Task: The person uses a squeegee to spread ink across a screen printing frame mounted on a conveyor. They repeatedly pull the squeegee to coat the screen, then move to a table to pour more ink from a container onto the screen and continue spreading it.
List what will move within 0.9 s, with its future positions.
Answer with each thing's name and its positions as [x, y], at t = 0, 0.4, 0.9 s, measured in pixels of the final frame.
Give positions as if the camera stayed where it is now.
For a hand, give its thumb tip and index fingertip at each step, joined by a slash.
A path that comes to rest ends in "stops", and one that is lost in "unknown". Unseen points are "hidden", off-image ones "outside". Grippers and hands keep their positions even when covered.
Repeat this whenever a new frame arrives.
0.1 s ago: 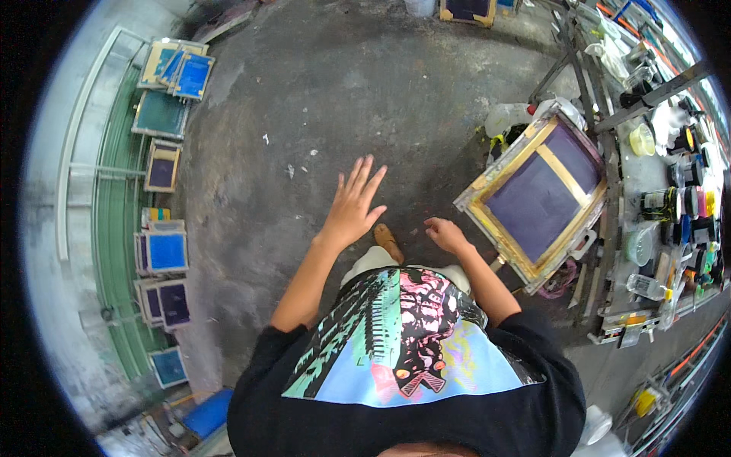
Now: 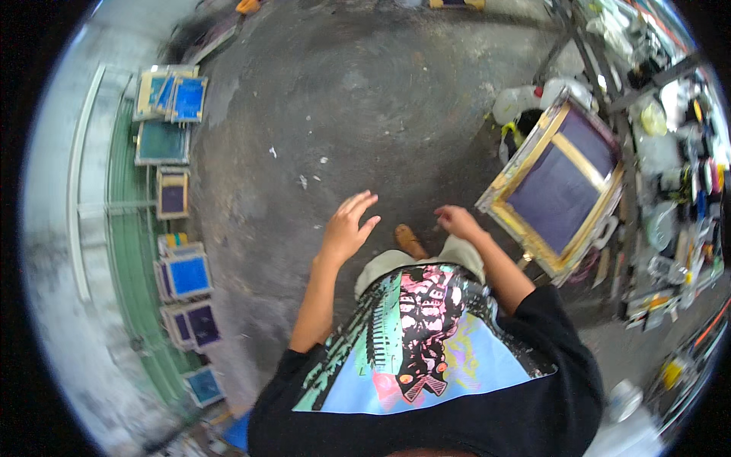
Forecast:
left hand: [377, 222]/[375, 197] [333, 224]/[331, 221] [363, 93]/[362, 94]
right hand: [439, 221]/[437, 213] [452, 149]/[452, 147] [514, 78]/[518, 80]

